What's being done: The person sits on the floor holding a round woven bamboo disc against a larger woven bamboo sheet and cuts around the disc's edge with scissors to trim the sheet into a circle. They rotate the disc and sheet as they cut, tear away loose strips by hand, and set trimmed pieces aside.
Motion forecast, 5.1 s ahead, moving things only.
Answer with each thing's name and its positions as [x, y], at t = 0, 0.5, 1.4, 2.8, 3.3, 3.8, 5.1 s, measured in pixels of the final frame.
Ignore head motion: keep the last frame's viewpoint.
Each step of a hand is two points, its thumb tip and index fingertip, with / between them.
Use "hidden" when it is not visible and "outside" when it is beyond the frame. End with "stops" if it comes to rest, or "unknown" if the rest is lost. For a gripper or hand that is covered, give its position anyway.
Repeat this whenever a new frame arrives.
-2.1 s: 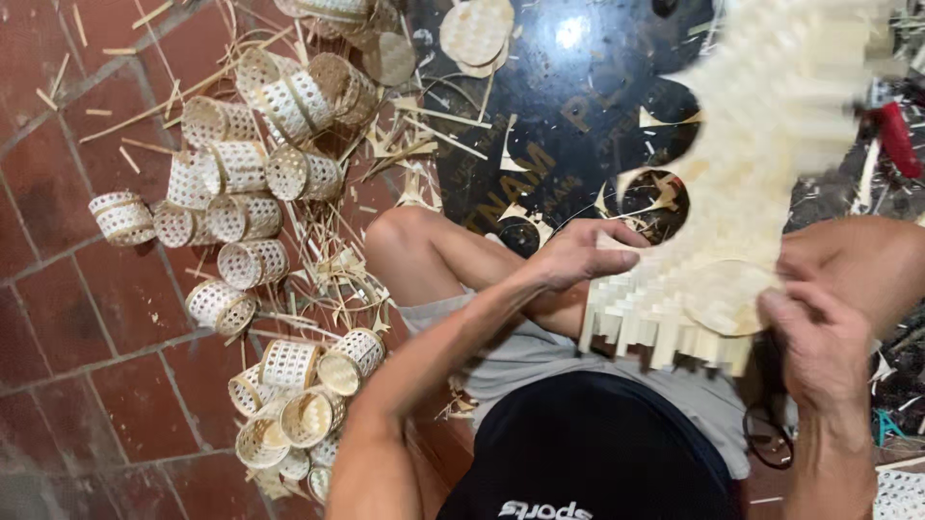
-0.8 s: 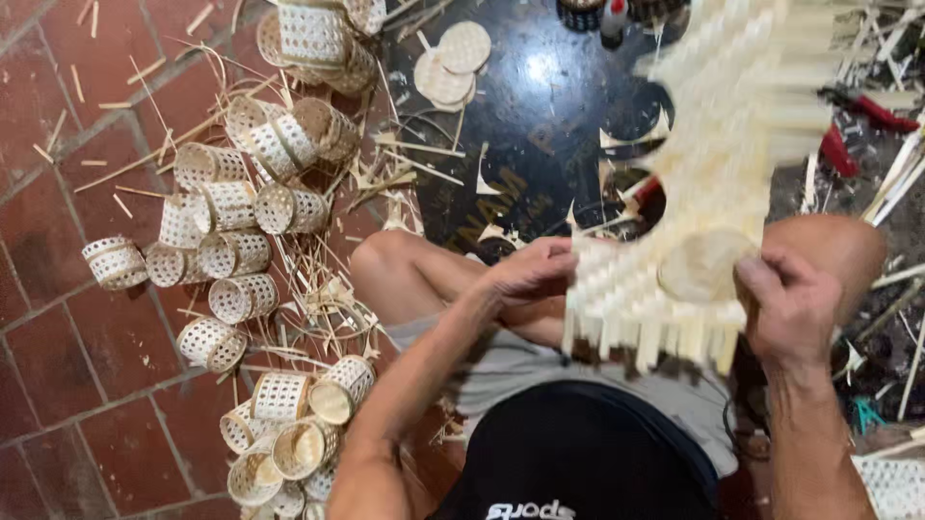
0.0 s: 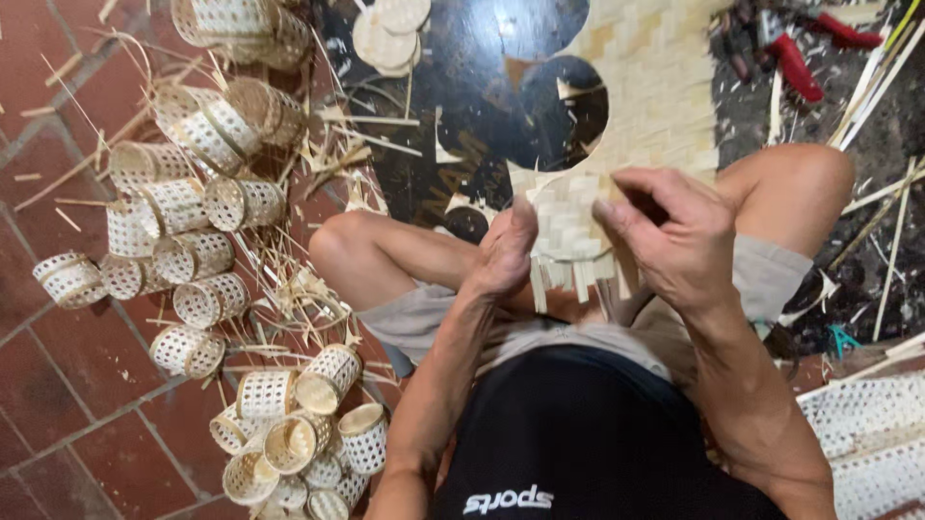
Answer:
large woven bamboo sheet: [650, 94] [644, 120] [675, 112] [683, 155] [670, 154] [671, 152] [397, 51]
round woven bamboo template disc: [578, 217] [570, 213] [581, 242] [586, 277] [594, 294] [572, 280] [469, 127]
large dark metal scissors: [718, 357] [718, 357] [718, 357] [718, 357] [718, 357] [718, 357] [737, 330]
left hand: [520, 204]/[574, 198] [540, 206]/[573, 199] [552, 248]/[577, 234] [571, 306]/[593, 265] [572, 326]/[600, 278] [575, 276]/[589, 262] [448, 132]/[446, 96]
right hand: [601, 202]/[614, 179] [591, 198]/[608, 176] [603, 219]/[601, 192] [623, 244]/[612, 234] [605, 273]/[600, 247] [576, 267]/[575, 244] [720, 368]/[754, 362]

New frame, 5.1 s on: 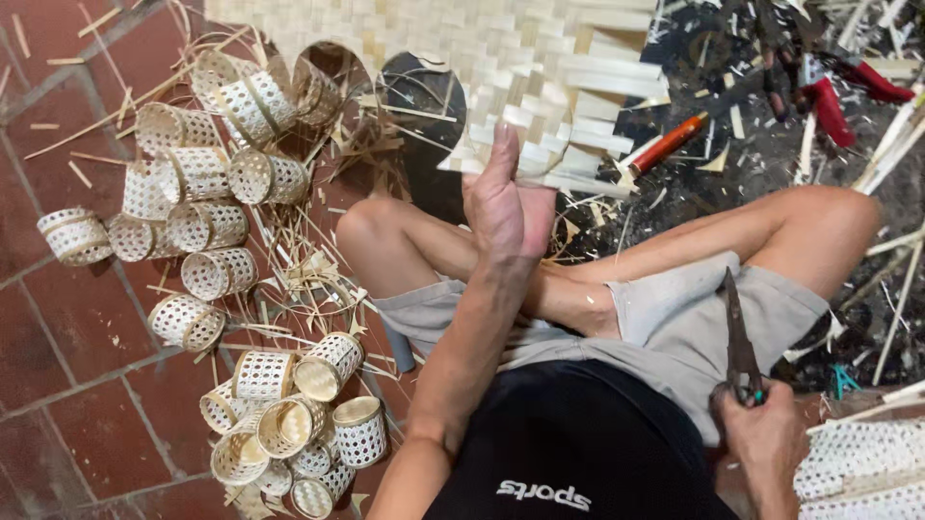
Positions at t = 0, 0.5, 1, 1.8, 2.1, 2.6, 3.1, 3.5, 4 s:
large woven bamboo sheet: [462, 43] outside outside [585, 5] [600, 24] [614, 48] [617, 64] [615, 79] [637, 86]
round woven bamboo template disc: [520, 127] [611, 73] [652, 97] [655, 148] [652, 154] [642, 173] [638, 189] [636, 186] [621, 194]
large dark metal scissors: [741, 361] [644, 236] [685, 214] [696, 223] [695, 218] [695, 229] [696, 238] [691, 239] [673, 250]
left hand: [501, 129]/[501, 94] [586, 89]/[611, 59] [613, 119]/[634, 82] [627, 158]/[637, 117] [626, 161]/[630, 120] [613, 180]/[618, 150] [612, 197]/[611, 166] [614, 191]/[617, 163] [598, 201]/[601, 182]
right hand: [722, 396]/[756, 394] [596, 274]/[610, 216] [629, 240]/[634, 216] [636, 239]/[645, 206] [634, 251]/[642, 215] [649, 274]/[644, 234] [652, 290]/[639, 224] [648, 290]/[641, 216] [641, 298]/[636, 275]

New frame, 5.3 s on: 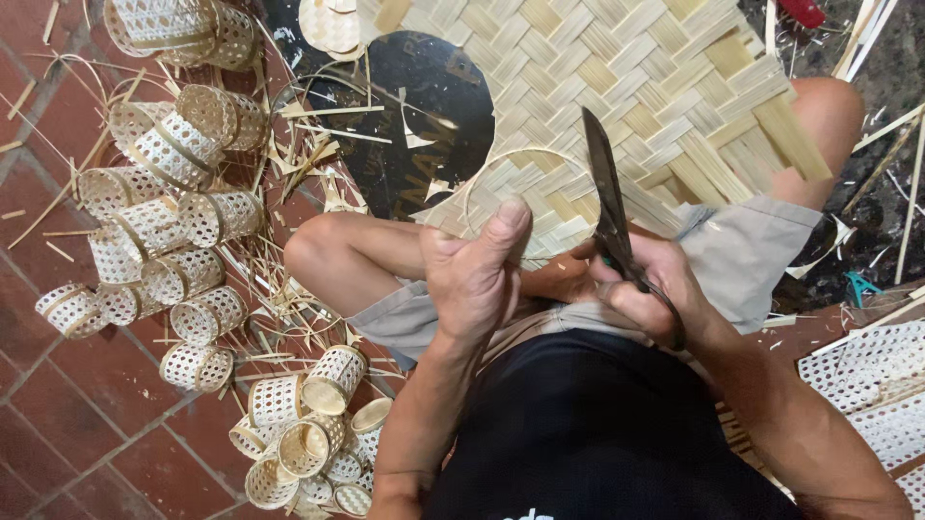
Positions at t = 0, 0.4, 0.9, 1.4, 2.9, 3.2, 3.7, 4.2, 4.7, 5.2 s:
large woven bamboo sheet: [600, 72] [613, 79] [585, 76] [622, 104] [693, 140] [718, 137] [713, 143] [662, 147] [534, 61] [534, 61]
round woven bamboo template disc: [532, 205] [528, 211] [510, 213] [523, 236] [527, 271] [530, 274] [532, 280] [529, 291] [500, 285] [520, 258]
large dark metal scissors: [614, 238] [612, 238] [614, 260] [608, 261] [624, 291] [623, 286] [622, 280] [625, 281] [638, 258] [599, 156]
woven bamboo circle cutout: hidden hidden hidden hidden hidden hidden hidden hidden [489, 254] [511, 230]
left hand: [509, 213]/[510, 182] [508, 218]/[512, 184] [498, 213]/[502, 175] [515, 230]/[525, 212] [525, 265]/[551, 242] [528, 264]/[553, 251] [533, 274]/[555, 260] [529, 282]/[550, 272] [497, 277]/[519, 258] [504, 252]/[526, 241]
right hand: [604, 288]/[591, 270] [606, 296]/[614, 292] [628, 311]/[586, 289] [605, 321]/[579, 281] [622, 353]/[590, 306] [635, 355]/[590, 305] [640, 343]/[590, 295] [657, 324]/[623, 304] [643, 293]/[611, 277] [563, 250]/[559, 202]

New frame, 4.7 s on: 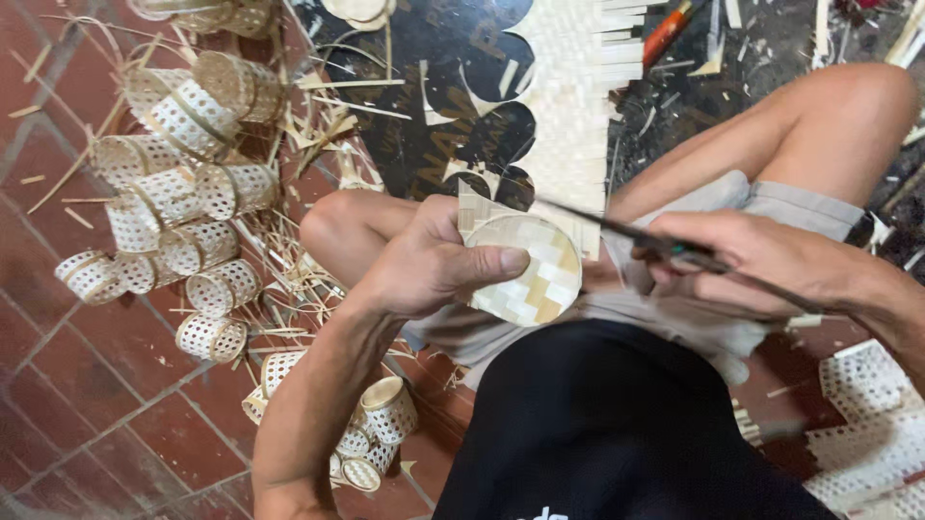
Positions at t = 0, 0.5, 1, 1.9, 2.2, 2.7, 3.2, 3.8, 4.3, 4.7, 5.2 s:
round woven bamboo template disc: [523, 270] [544, 243] [575, 158] [537, 176] [539, 180] [541, 199] [547, 215] [544, 234] [546, 251] [546, 259] [540, 277]
large dark metal scissors: [665, 248] [636, 139] [793, 142] [611, 206] [620, 208] [622, 228] [629, 238] [627, 252] [632, 259] stops
woven bamboo circle cutout: [513, 238] [536, 213] [578, 128] [537, 152] [540, 157] [542, 182] [543, 197] [543, 218] [546, 238] [546, 249] [540, 274]
left hand: [520, 262]/[544, 243] [527, 236]/[550, 226] [577, 199]/[585, 156] [546, 178]/[545, 162] [554, 184]/[557, 181] [554, 209]/[560, 189] [563, 229]/[572, 200] [558, 249]/[573, 220] [557, 267]/[577, 243] [553, 277]/[568, 256] [540, 297]/[543, 278]
right hand: [668, 285]/[634, 266] [591, 237]/[588, 187] [618, 194]/[655, 145] [585, 272]/[584, 248] [599, 280]/[583, 246] [615, 299]/[595, 270] [630, 302]/[605, 270] [631, 305]/[626, 292] [636, 311]/[603, 279] [640, 309]/[608, 276] [645, 304]/[612, 277]

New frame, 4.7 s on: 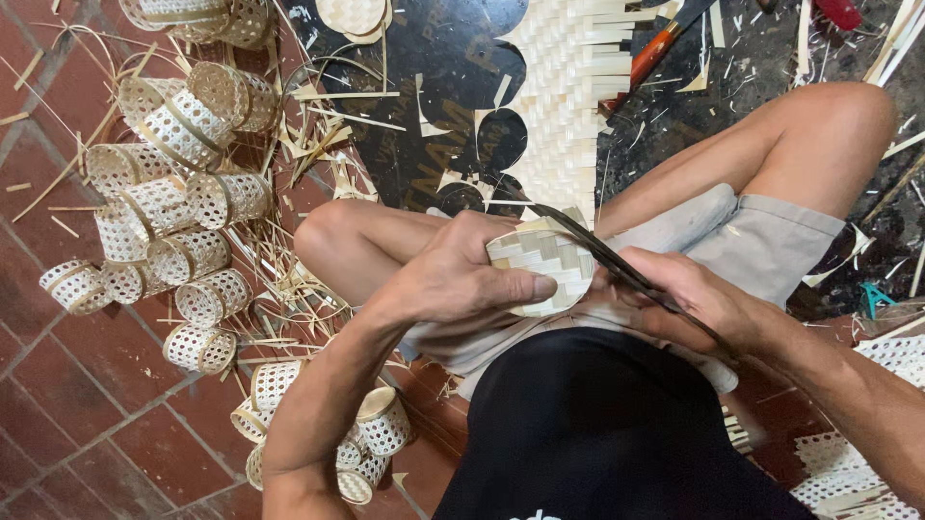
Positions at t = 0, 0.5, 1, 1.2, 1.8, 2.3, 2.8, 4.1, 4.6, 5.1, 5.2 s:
round woven bamboo template disc: [541, 272] [535, 290] [527, 298] [520, 302] [521, 240] [530, 198] [518, 167] [509, 202] [510, 217] [522, 238] [521, 241]
large dark metal scissors: [629, 274] [625, 278] [617, 278] [614, 275] [649, 156] [669, 139] [699, 157] [586, 229] [602, 233] [620, 235] [617, 237]
woven bamboo circle cutout: [541, 261] [534, 287] [525, 297] [518, 302] [523, 234] [534, 191] [524, 162] [507, 203] [507, 217] [517, 239] [515, 242]
left hand: [547, 289]/[562, 268] [535, 309]/[537, 290] [529, 318]/[548, 283] [525, 323]/[540, 296] [528, 254]/[529, 241] [509, 224]/[524, 173] [514, 170]/[512, 144] [510, 203]/[514, 177] [510, 217]/[518, 184] [532, 245]/[533, 229] [531, 247]/[533, 230]
right hand: [633, 321]/[601, 287] [637, 316]/[605, 289] [651, 308]/[621, 288] [653, 312]/[632, 290] [581, 245]/[595, 207] [581, 202]/[603, 168] [561, 196]/[597, 160] [583, 285]/[554, 247] [607, 291]/[584, 261] [622, 270]/[599, 229] [620, 274]/[594, 239]

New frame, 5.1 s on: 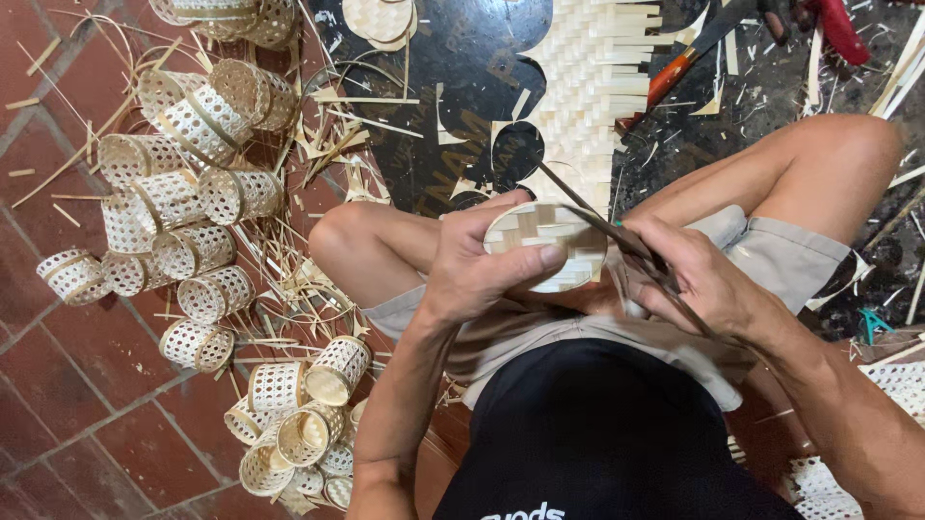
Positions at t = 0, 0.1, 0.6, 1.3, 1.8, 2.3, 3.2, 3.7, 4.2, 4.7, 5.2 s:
large woven bamboo sheet: [585, 101] [585, 101] [585, 101] [585, 101] [593, 119] [560, 187] [560, 157] [638, 265] [640, 268] [657, 254] [644, 80]
round woven bamboo template disc: [545, 247] [544, 250] [572, 227] [659, 213] [689, 232] [696, 223] [762, 142] [594, 214] [598, 233] [597, 233] [526, 156]
large dark metal scissors: [636, 250] [633, 252] [751, 192] [788, 182] [813, 213] [814, 209] [865, 232] [673, 155] [639, 157] [620, 157] [724, 187]
woven bamboo circle cutout: [545, 247] [544, 250] [571, 226] [380, 13] [381, 21] stops
left hand: [555, 254]/[556, 239] [555, 256]/[556, 240] [581, 235]/[583, 215] [419, 71]/[418, 75] [540, 171]/[545, 161] [483, 182]/[474, 182] [459, 141]/[459, 179] [537, 219]/[535, 251] [548, 230]/[553, 260] [561, 251]/[568, 227] [522, 211]/[515, 178]
right hand: [636, 284]/[615, 242] [634, 288]/[610, 253] [668, 252]/[671, 212] [695, 222]/[704, 205] [723, 243]/[737, 227] [731, 230]/[744, 213] [767, 143]/[782, 121] [627, 196]/[651, 178] [612, 206]/[643, 196] [626, 183]/[647, 183] [615, 206]/[620, 196]

